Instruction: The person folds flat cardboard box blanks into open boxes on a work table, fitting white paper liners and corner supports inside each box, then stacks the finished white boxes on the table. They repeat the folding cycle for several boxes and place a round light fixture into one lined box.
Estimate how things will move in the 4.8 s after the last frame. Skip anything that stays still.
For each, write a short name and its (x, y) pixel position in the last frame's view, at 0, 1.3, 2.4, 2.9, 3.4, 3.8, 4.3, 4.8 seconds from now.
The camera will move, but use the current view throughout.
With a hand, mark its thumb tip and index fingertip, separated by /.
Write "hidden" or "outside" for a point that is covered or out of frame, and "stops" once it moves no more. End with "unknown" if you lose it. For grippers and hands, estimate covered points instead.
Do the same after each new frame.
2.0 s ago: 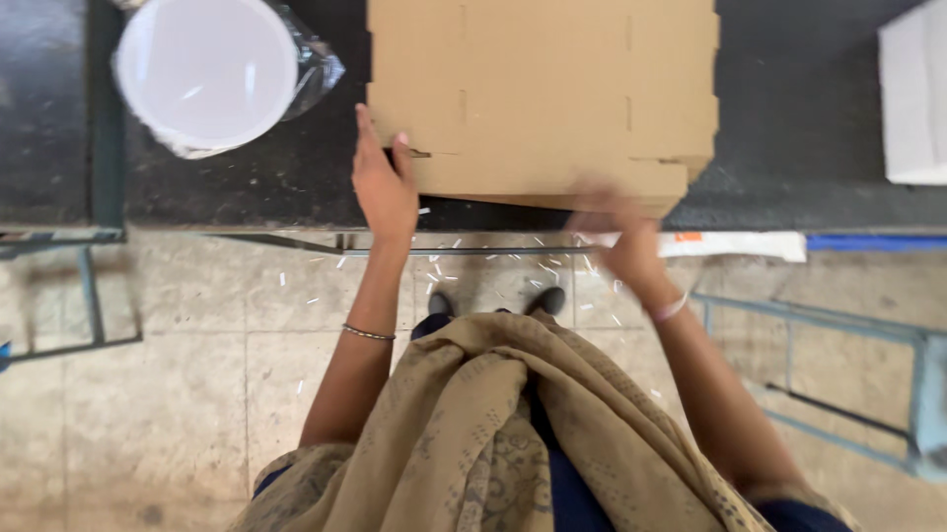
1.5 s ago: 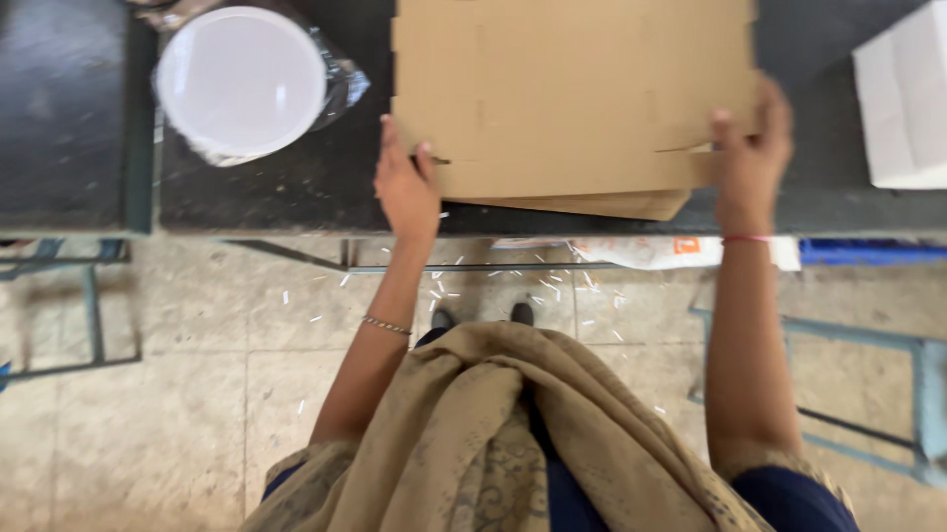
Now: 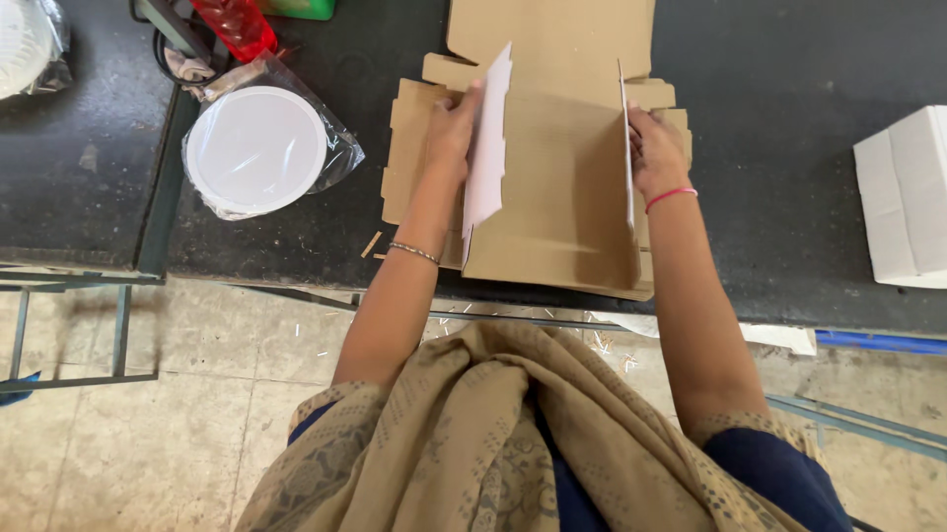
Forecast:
white and brown cardboard box blank: (550, 148) (533, 171) (551, 158) (550, 158) (551, 172) (562, 180) (565, 174) (578, 158)
left hand: (478, 77)/(461, 90) (347, 151)/(373, 162) (385, 159)/(388, 149) (470, 31)/(487, 54) (460, 95)/(472, 89) (499, 128)/(477, 107) (483, 133)/(467, 98) (543, 233)/(540, 194)
right hand: (632, 90)/(629, 100) (766, 166)/(707, 171) (574, 247)/(562, 239) (557, 256)/(552, 251) (533, 264)/(518, 236) (536, 268)/(504, 254) (485, 249)/(511, 219) (564, 237)/(570, 224)

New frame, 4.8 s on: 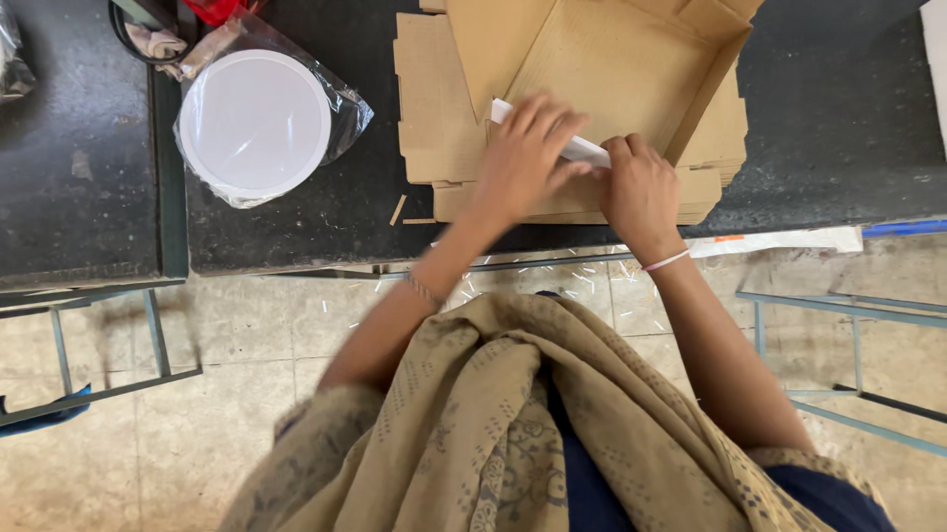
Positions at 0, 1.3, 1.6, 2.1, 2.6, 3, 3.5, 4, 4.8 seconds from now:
white and brown cardboard box blank: (614, 74) (534, 37) (560, 59) (551, 57) (535, 48) (552, 57) (548, 51) (573, 48) (577, 69)
round white light fixture in plastic wrap: (254, 124) (254, 124) (254, 124) (254, 124) (254, 124) (254, 124) (254, 124) (281, 115) (575, 62)
left hand: (583, 167)/(575, 124) (527, 134)/(532, 131) (550, 129)/(528, 142) (562, 153)/(546, 138) (535, 126)/(514, 64) (571, 139)/(549, 141) (617, 127)/(618, 122) (265, 142)/(218, 176) (571, 113)/(591, 89)
right hand: (602, 169)/(607, 152) (644, 78)/(634, 78) (665, 130)/(659, 89) (653, 108)/(632, 102) (621, 83)/(582, 40) (613, 125)/(595, 104) (625, 114)/(624, 92) (587, 153)/(592, 116) (666, 170)/(665, 157)

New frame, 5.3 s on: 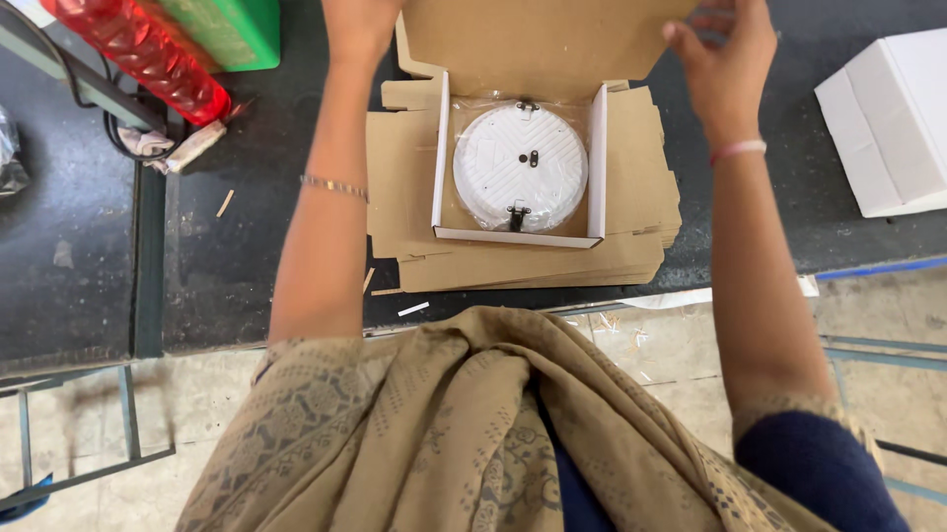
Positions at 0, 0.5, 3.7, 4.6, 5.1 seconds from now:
white and brown cardboard box blank: (521, 148) (522, 152) (532, 94) (527, 97) (524, 99)
right hand: (674, 38)/(710, 5) (625, 68)/(643, 31) (621, 124)/(621, 106) (410, 194)/(399, 184) (398, 311)/(369, 283)

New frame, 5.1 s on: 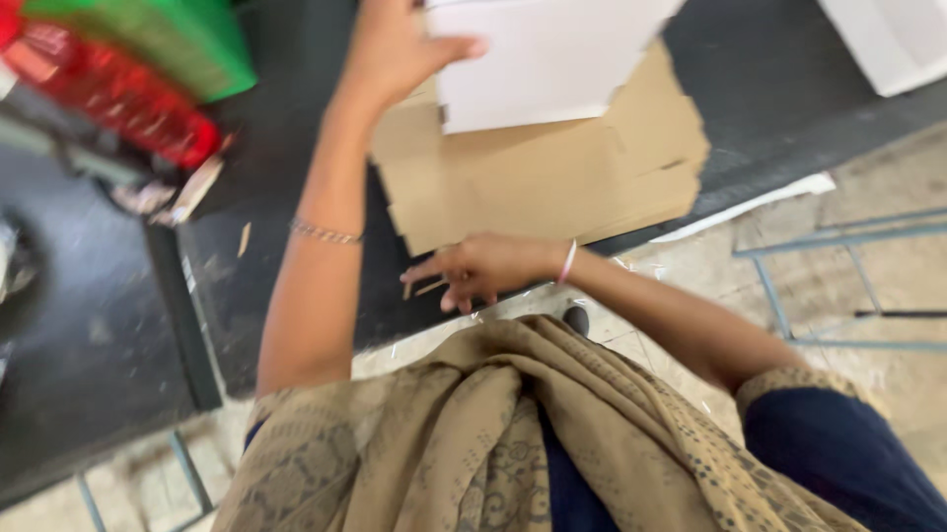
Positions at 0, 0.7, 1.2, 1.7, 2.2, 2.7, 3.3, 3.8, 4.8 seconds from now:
white and brown cardboard box blank: (540, 52) outside outside outside hidden hidden hidden hidden hidden
white and brown cardboard box blank: (540, 163) (540, 163) (540, 163) (540, 163) (540, 163) (552, 144) (523, 146) (554, 142) (552, 123)
left hand: (473, 47)/outside (931, 16)/outside (912, 78)/outside (918, 66)/outside (476, 215)/(431, 207) (446, 232)/(398, 225) (412, 226)/(374, 220) (426, 246)/(405, 240) (437, 109)/(414, 113)
right hand: (456, 299)/(418, 280) (774, 274)/(755, 252) (822, 279)/(802, 261) (839, 219)/(825, 207) (928, 87)/(935, 70) (682, 126)/(703, 106) (680, 135)/(677, 131) (671, 147)/(671, 122) (626, 44)/(595, 55)

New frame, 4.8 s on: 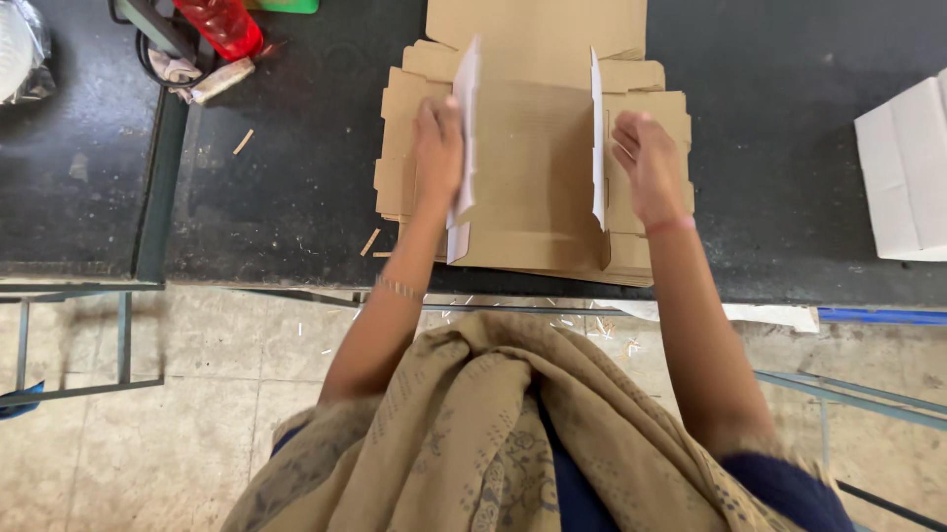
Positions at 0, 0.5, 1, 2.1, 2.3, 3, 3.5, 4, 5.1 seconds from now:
white and brown cardboard box blank: (533, 148) (530, 130) (531, 133) (504, 178) (505, 173) (527, 141) (531, 158) (537, 166) (526, 156)
left hand: (452, 99)/(435, 95) (465, 115)/(478, 68) (501, 81)/(498, 79) (474, 257)/(474, 218) (475, 242)/(470, 205) (417, 46)/(457, 50) (431, 49)/(480, 61) (423, 96)/(462, 116) (409, 98)/(456, 91)
right hand: (648, 111)/(619, 111) (578, 113)/(593, 71) (559, 84)/(575, 83) (538, 294)/(544, 270) (508, 290)/(517, 253) (561, 245)/(563, 237) (536, 284)/(537, 257) (658, 159)/(664, 149) (575, 282)/(566, 270)

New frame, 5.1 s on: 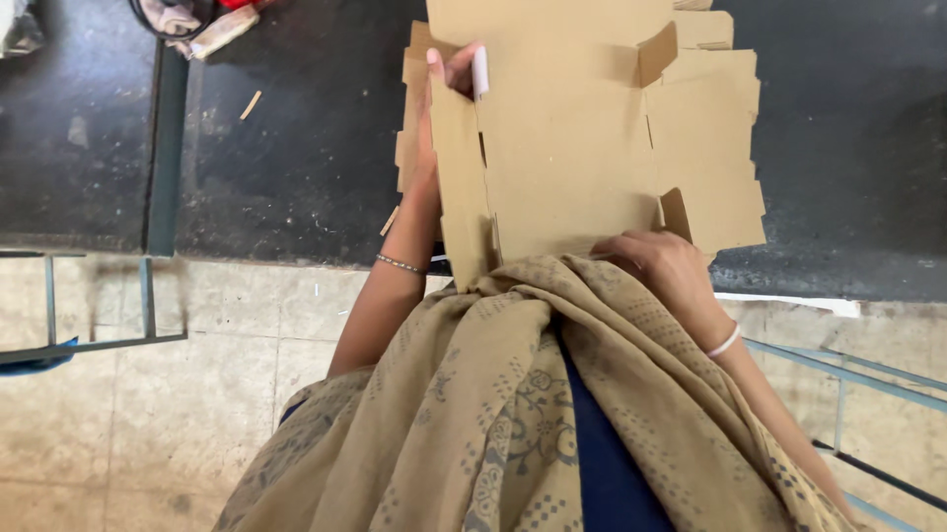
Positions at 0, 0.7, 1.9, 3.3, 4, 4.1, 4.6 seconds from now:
white and brown cardboard box blank: (570, 133) (556, 128) (599, 118) (531, 90) (540, 101) (537, 97) (537, 89)
left hand: (433, 56)/(486, 47) (468, 61)/(471, 53) (567, 181)/(558, 139) (514, 163)/(516, 159) (535, 212)/(528, 175) (527, 203)/(527, 185) (543, 199)/(533, 200)
right hand: (611, 270)/(602, 257) (521, 231)/(494, 206) (574, 193)/(587, 180) (614, 209)/(605, 201) (656, 169)/(618, 135) (657, 164)/(617, 133) (675, 156)/(619, 134)

